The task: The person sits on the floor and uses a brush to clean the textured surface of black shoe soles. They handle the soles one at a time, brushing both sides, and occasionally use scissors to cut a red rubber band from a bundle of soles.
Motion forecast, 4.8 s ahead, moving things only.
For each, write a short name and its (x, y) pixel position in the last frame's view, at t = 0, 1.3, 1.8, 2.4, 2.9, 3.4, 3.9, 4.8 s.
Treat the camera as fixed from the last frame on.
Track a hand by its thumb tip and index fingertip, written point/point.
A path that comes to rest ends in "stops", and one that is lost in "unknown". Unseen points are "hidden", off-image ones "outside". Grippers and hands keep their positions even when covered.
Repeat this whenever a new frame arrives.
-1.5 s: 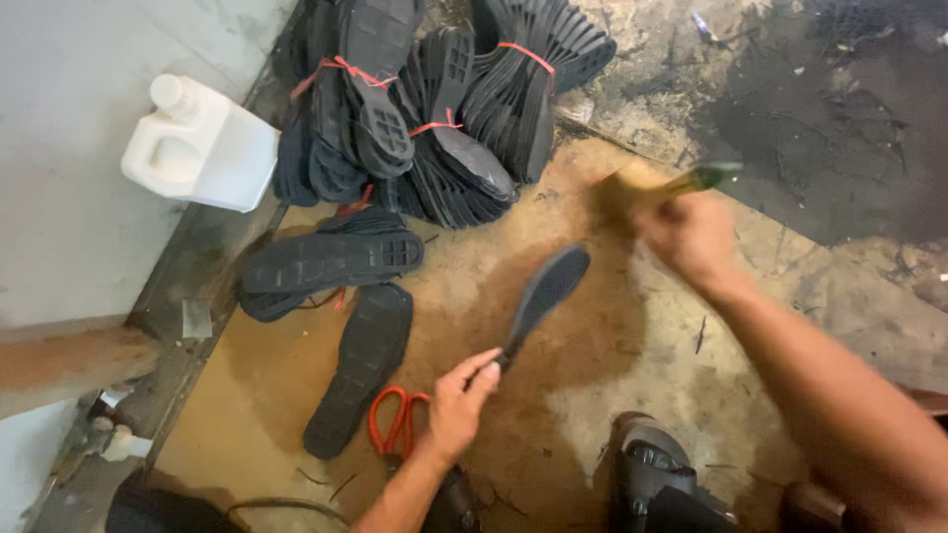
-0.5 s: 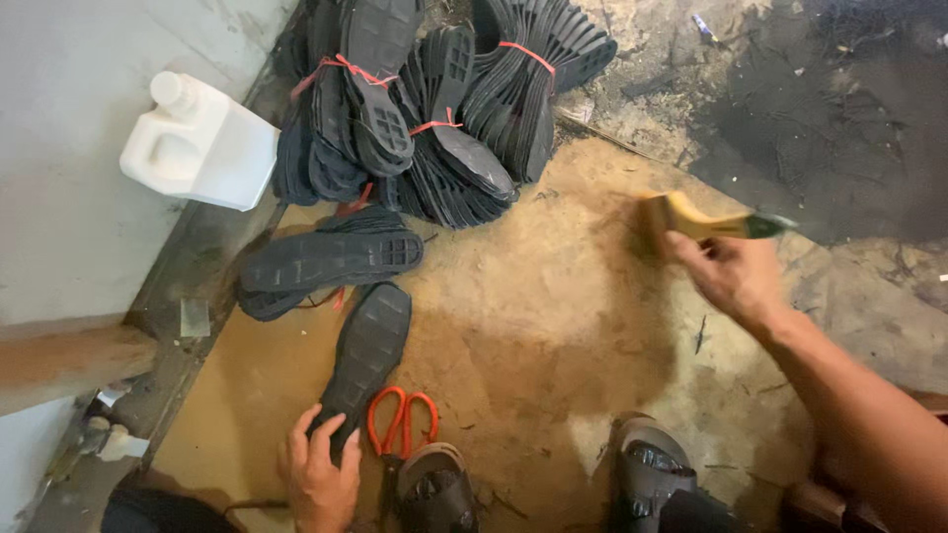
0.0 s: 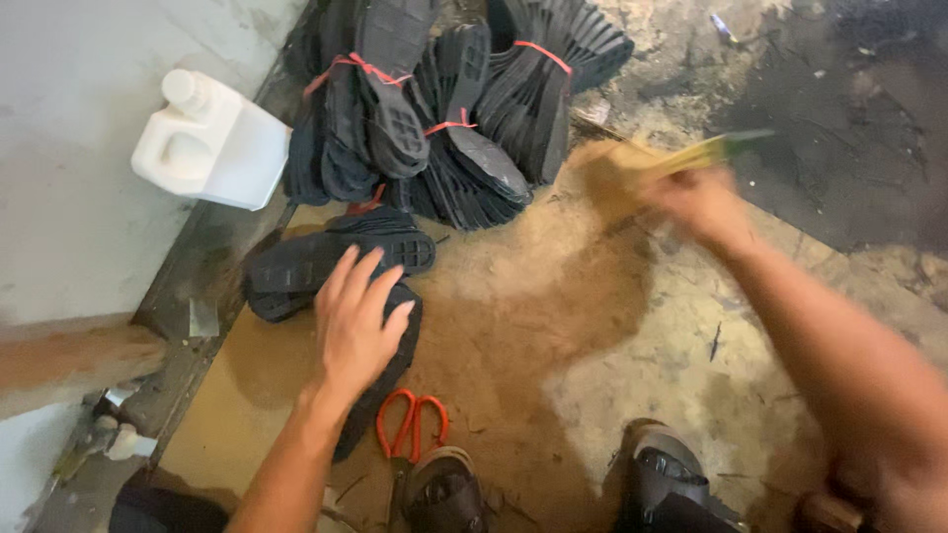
yellow brush with green tip: (659, 166) (595, 320) (721, 196) (602, 354) (593, 399) (602, 387) (588, 443) (621, 329)
black shoe sole: (323, 264) (581, 297) (580, 304) (605, 284) (605, 284) (605, 284) (621, 260) (576, 275)
left hand: (405, 306)/(394, 270) (534, 391)/(539, 368) (532, 383)/(529, 355) (509, 357)/(523, 338) (498, 347)/(527, 332) (496, 341)/(526, 329) (590, 339)/(596, 313) (530, 392)/(529, 361)
right hand: (638, 185)/(641, 169) (620, 327)/(614, 318) (673, 227)/(672, 221) (608, 367)/(614, 355) (597, 412)/(596, 392) (597, 421)/(596, 402) (588, 474)/(611, 467) (604, 369)/(596, 347)

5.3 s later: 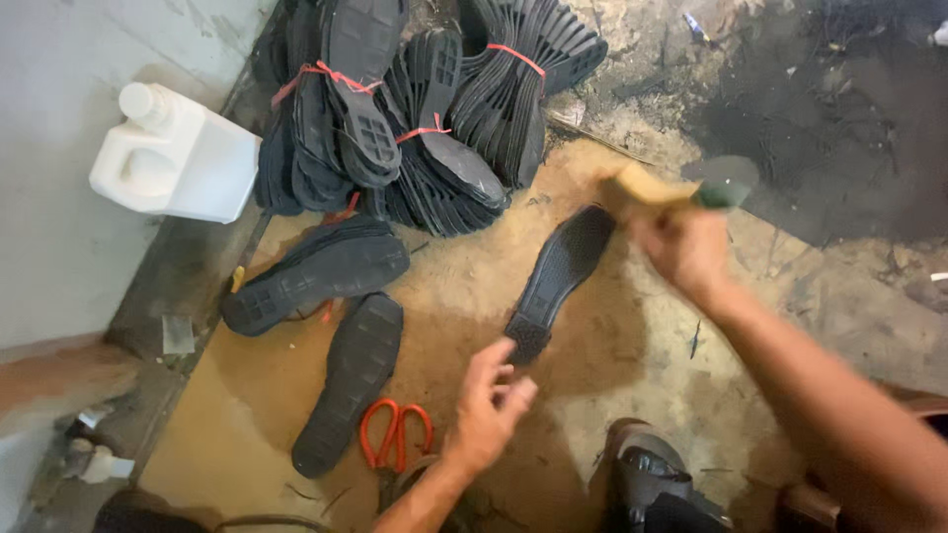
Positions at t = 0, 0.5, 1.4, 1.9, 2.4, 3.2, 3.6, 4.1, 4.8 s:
yellow brush with green tip: (659, 192) (553, 402) (556, 334) (643, 195) (695, 182) (567, 254) (691, 208) (699, 199) (777, 118)
black shoe sole: (558, 278) (558, 278) (549, 290) (543, 302) (542, 299) (516, 327) (519, 316) (350, 378) (344, 391)
left hand: (525, 384)/(510, 339) (489, 340)/(492, 321) (483, 368)/(492, 344) (489, 366)/(492, 343) (488, 361)/(485, 330) (475, 370)/(492, 358) (481, 364)/(480, 373) (334, 469)/(317, 460) (275, 330)/(260, 292)
right hand: (632, 222)/(644, 230) (562, 426)/(573, 415) (561, 353)/(556, 331) (614, 227)/(620, 224) (668, 202)/(679, 182) (565, 282)/(564, 267) (658, 216)/(667, 198) (675, 210)/(678, 195) (731, 139)/(738, 130)

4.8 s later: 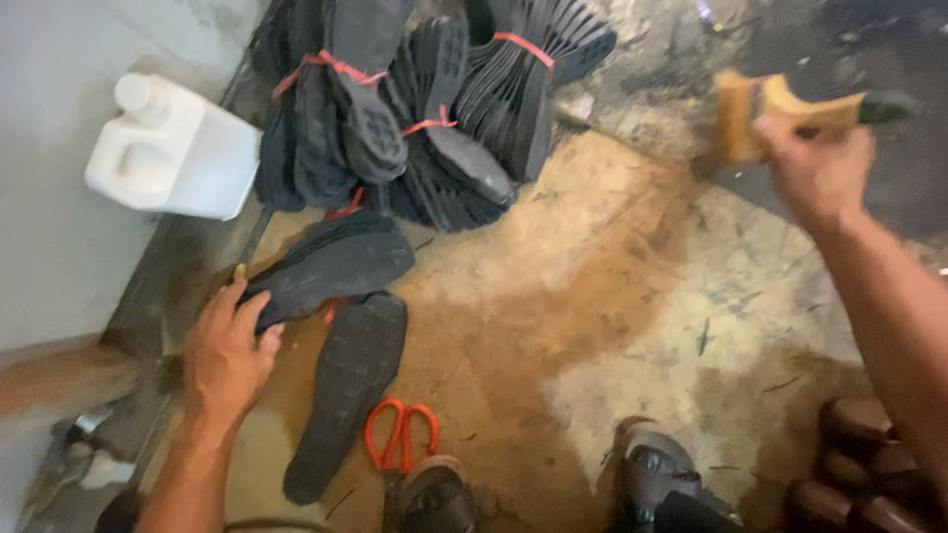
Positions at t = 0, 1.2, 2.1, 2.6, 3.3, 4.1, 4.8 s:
yellow brush with green tip: (792, 111) (599, 272) (713, 170) (594, 345) (634, 330) (608, 328) (571, 422)
black shoe sole: (326, 275) (578, 292) (591, 282) (591, 282) (591, 282) (591, 282) (629, 273)
left hand: (278, 328)/(261, 290) (546, 425)/(550, 385) (549, 418)/(542, 378) (498, 376)/(509, 346) (497, 369)/(511, 343) (485, 359)/(507, 334) (573, 319)/(577, 294)
right hand: (745, 133)/(751, 124) (615, 298)/(601, 276) (658, 209)/(656, 204) (601, 372)/(621, 383) (603, 380)/(604, 379) (584, 364)/(595, 366) (578, 453)/(574, 435)

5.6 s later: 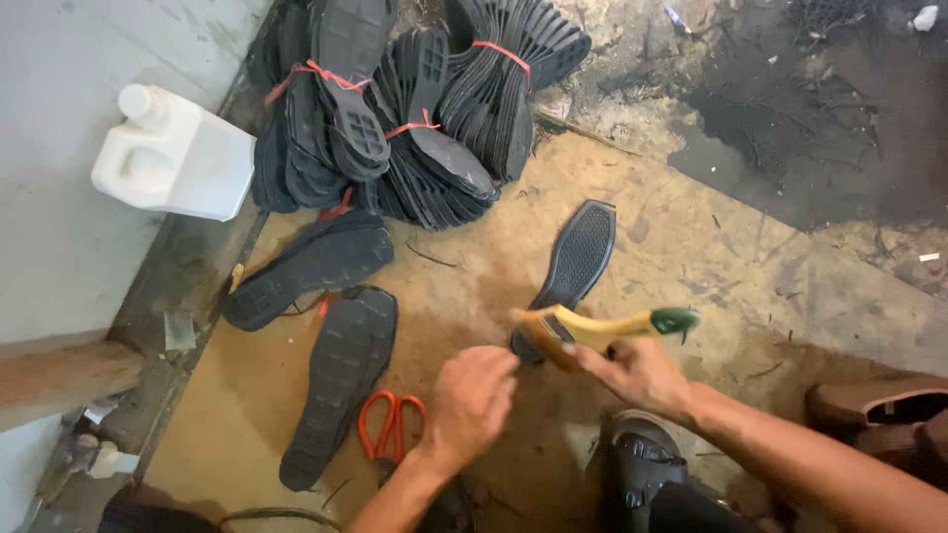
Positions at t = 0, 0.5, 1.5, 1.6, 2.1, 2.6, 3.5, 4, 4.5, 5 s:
yellow brush with green tip: (592, 329) (606, 236) (544, 388) (616, 285) (556, 283) (608, 234) (752, 208) (484, 306) (681, 281) (706, 280)
black shoe sole: (570, 274) (564, 286) (565, 249) (524, 251) (532, 309) (526, 317) (353, 366) (340, 389) stops
black shoe sole: (308, 272) (308, 272) (308, 272) (308, 272) (308, 272) (308, 272) (308, 272) (308, 272) (318, 269) (488, 302)
left hand: (506, 387)/(506, 362) (527, 397)/(532, 371) (508, 315)/(508, 287) (463, 313)/(466, 293) (482, 365)/(488, 350) (478, 361)/(484, 347) (342, 452)/(329, 429) (313, 378)/(292, 355) (272, 325)/(256, 286) (416, 370)/(410, 337)
right hand: (572, 366)/(569, 352) (618, 247)/(616, 239) (559, 410)/(556, 402) (592, 304)/(590, 290) (550, 318)/(550, 312) (616, 263)/(615, 247) (720, 224)/(741, 211) (491, 332)/(488, 309) (686, 299)/(662, 269) (706, 305)/(698, 289)

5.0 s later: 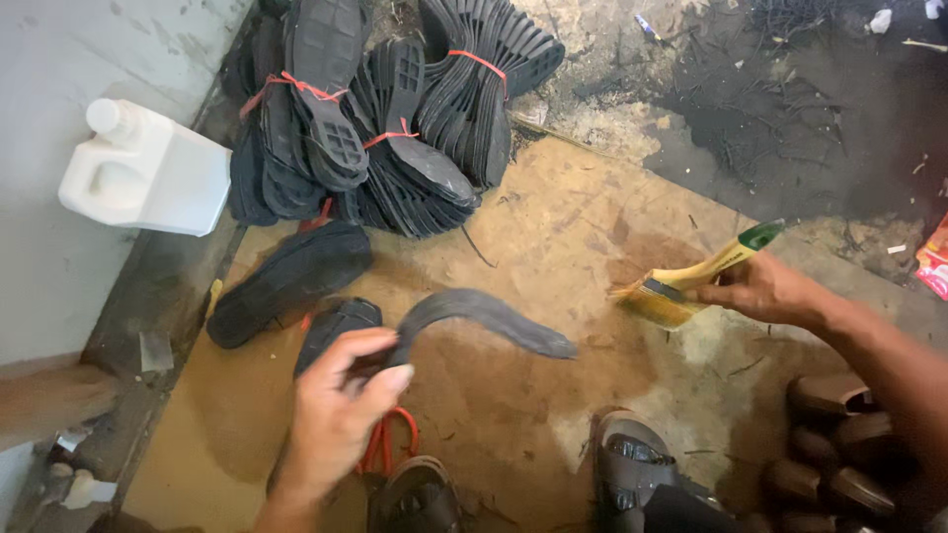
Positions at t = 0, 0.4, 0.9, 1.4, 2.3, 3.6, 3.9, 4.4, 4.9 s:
yellow brush with green tip: (686, 278) (669, 235) (623, 171) (568, 257) (577, 322) (564, 420) (559, 439) (550, 434) (576, 330)
black shoe sole: (471, 306) (540, 281) (542, 279) (541, 279) (547, 268) (547, 268) (548, 252) (673, 208) (547, 272)
left hand: (401, 378)/(394, 345) (521, 418)/(521, 369) (525, 421)/(524, 382) (523, 414)/(521, 382) (469, 371)/(488, 348) (500, 350)/(491, 319) (540, 342)/(540, 305) (494, 328)/(501, 275) (496, 397)/(496, 362)
right hand: (687, 302)/(679, 287) (647, 265)/(653, 254) (604, 203)/(608, 219) (602, 263)/(600, 245) (563, 350)/(570, 350) (556, 452)/(548, 429) (557, 471)/(553, 452) (557, 469)/(590, 462) (558, 361)/(559, 354)

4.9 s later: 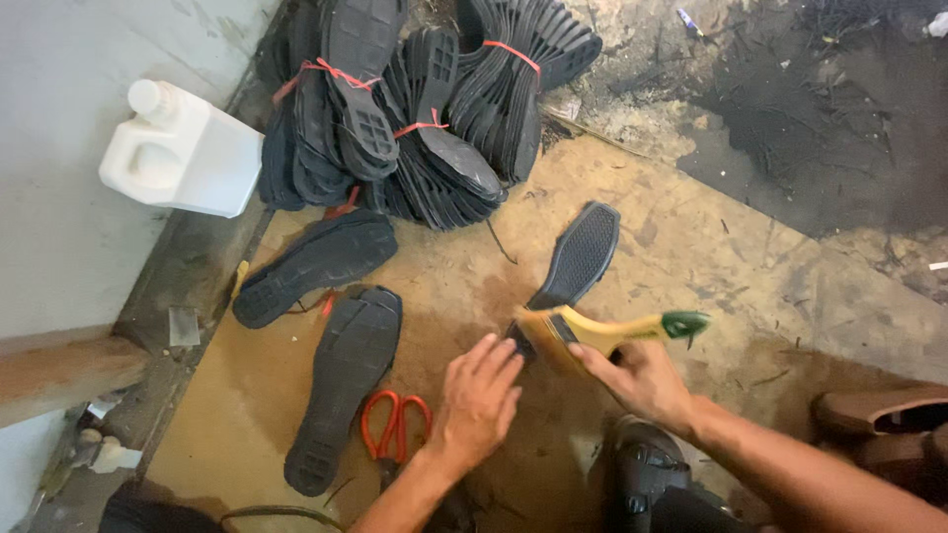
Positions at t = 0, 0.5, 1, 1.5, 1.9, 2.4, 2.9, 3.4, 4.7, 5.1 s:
yellow brush with green tip: (595, 330) (611, 241) (555, 402) (578, 315) (530, 356) (659, 179) (784, 164) (681, 230) (676, 228) (687, 233)
black shoe sole: (570, 271) (561, 281) (566, 278) (516, 264) (532, 295) (529, 303) (514, 311) (519, 329) hidden hidden
stack of black shoe soles: hidden hidden hidden hidden hidden hidden hidden hidden (348, 381) (366, 362)
left hand: (512, 393)/(514, 358) (522, 390)/(524, 359) (506, 343)/(499, 324) (451, 320)/(451, 301) (477, 370)/(490, 353) (477, 370)/(482, 351) (486, 385)/(469, 344) (471, 380)/(503, 361) (347, 396)/(322, 372) (375, 415)/(339, 405)
right hand: (576, 361)/(576, 354) (617, 265)/(604, 245) (554, 420)/(566, 406) (574, 351)/(565, 320) (546, 358)/(536, 344) (623, 204)/(633, 198) (736, 180)/(747, 163) (660, 268)/(648, 246) (645, 244)/(656, 228) (651, 252)/(661, 249)

